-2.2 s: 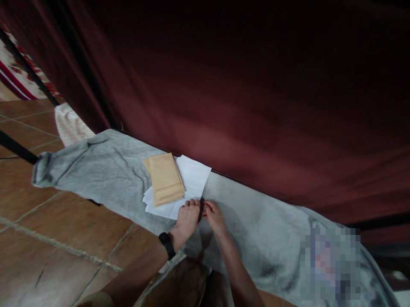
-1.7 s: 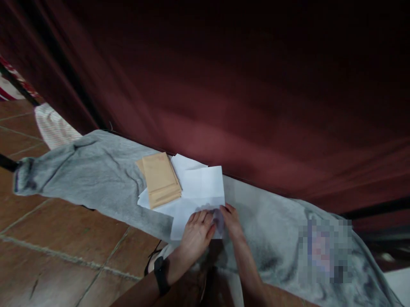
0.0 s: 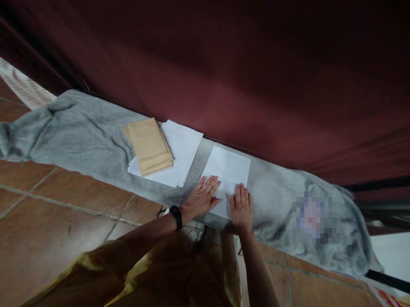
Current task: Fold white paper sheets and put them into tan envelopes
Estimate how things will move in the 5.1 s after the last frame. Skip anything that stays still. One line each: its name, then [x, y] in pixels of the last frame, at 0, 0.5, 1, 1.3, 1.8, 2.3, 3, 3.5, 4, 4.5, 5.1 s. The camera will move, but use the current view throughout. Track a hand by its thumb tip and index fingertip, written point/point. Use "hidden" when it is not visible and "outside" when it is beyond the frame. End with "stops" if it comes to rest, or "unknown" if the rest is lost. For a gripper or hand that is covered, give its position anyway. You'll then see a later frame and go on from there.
left hand: [220, 200]/[221, 183] [217, 200]/[220, 185] [208, 196]/[207, 180] [218, 196]/[222, 181] [213, 191]/[211, 176] [228, 177]/[230, 164] [222, 160]/[221, 150] [220, 160]/[217, 150] [227, 168]/[229, 160] [233, 166]/[236, 158] [225, 187]/[231, 179]
right hand: [231, 198]/[238, 186] [221, 199]/[226, 186] [231, 207]/[240, 195] [228, 198]/[235, 186] [230, 200]/[239, 189] [236, 177]/[239, 168] [235, 165]/[241, 157] [242, 168]/[249, 161] [232, 185]/[238, 175] [217, 207]/[220, 192] [219, 208]/[219, 194]

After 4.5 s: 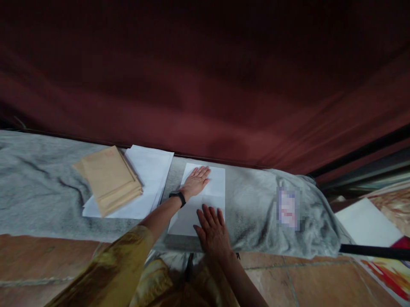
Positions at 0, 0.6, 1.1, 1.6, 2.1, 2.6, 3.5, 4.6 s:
left hand: [208, 180]/[210, 171] [203, 204]/[208, 194] [190, 236]/[195, 217] [188, 231]/[189, 214] [193, 224]/[192, 207] [183, 228]/[181, 210] [192, 218]/[191, 201] [195, 237]/[196, 218]
right hand: [197, 228]/[198, 212] [199, 229]/[197, 214] [207, 226]/[210, 210] [212, 226]/[217, 211] [205, 221]/[211, 206] [216, 227]/[224, 212] [209, 214]/[215, 201] [202, 231]/[208, 214]

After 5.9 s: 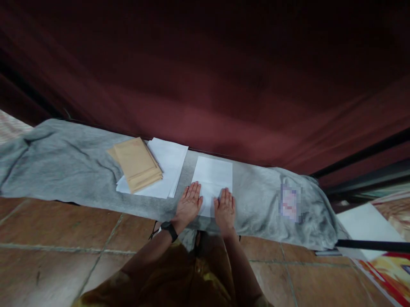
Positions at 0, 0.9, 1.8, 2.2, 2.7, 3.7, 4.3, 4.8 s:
left hand: [200, 198]/[200, 186] [212, 176]/[214, 168] [205, 171]/[203, 162] [216, 174]/[217, 165] [215, 176]/[216, 170] [214, 206]/[217, 194] [207, 210]/[210, 196] [196, 206]/[196, 192]
right hand: [216, 200]/[223, 190] [214, 173]/[214, 168] [224, 174]/[230, 167] [224, 174]/[229, 167] [214, 171]/[212, 166] [211, 174]/[212, 165] [219, 193]/[223, 183] [224, 201]/[231, 191]

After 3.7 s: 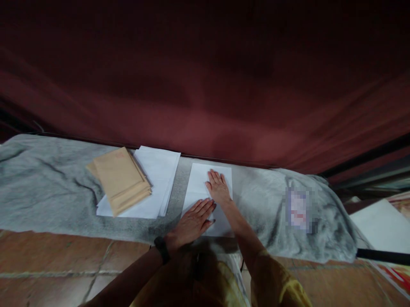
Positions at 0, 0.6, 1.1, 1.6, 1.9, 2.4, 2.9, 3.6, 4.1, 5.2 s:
left hand: [212, 223]/[216, 207] [205, 228]/[208, 211] [192, 224]/[191, 207] [184, 218]/[183, 204] [183, 218]/[183, 205] [179, 223]/[180, 207] [191, 219]/[193, 205] [192, 214]/[185, 198] [207, 192]/[211, 181] [207, 181]/[211, 172]
right hand: [208, 183]/[209, 172] [218, 205]/[222, 193] [225, 215]/[232, 202] [230, 221]/[234, 211] [232, 220]/[235, 212] [221, 226]/[220, 214] [202, 219]/[203, 205] [223, 220]/[231, 207] [208, 188]/[208, 179] [208, 177]/[209, 170]

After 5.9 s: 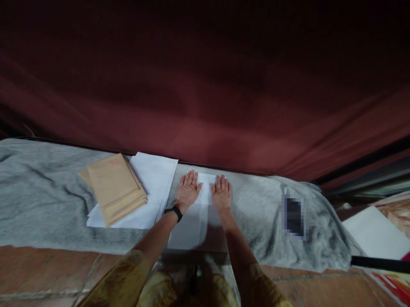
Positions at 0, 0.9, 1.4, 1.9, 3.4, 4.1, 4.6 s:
left hand: [200, 184]/[197, 174] [198, 223]/[205, 207] [187, 231]/[186, 212] [193, 239]/[194, 220] [192, 224]/[191, 208] [203, 195]/[206, 184] [196, 192]/[194, 181]
right hand: [213, 185]/[218, 177] [203, 217]/[204, 204] [217, 227]/[223, 212] [216, 236]/[220, 219] [210, 224]/[215, 210] [206, 193]/[206, 184] [215, 192]/[219, 182]

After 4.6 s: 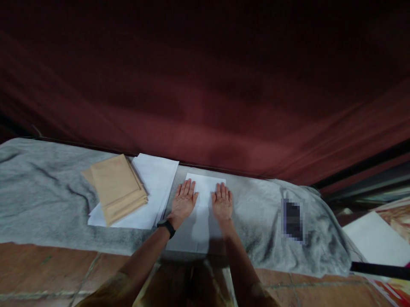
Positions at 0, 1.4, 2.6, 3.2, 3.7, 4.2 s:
white paper sheet: [201, 211] [201, 211] [201, 211] [202, 210] [200, 212] [195, 229]
left hand: [196, 194]/[194, 182] [199, 188]/[202, 180] [204, 209]/[207, 197] [180, 230]/[181, 216] [178, 228]/[176, 217] unknown
right hand: [214, 194]/[219, 185] [202, 189]/[203, 180] [208, 205]/[207, 195] [224, 228]/[225, 215] [225, 237]/[226, 227] [227, 263]/[222, 239]

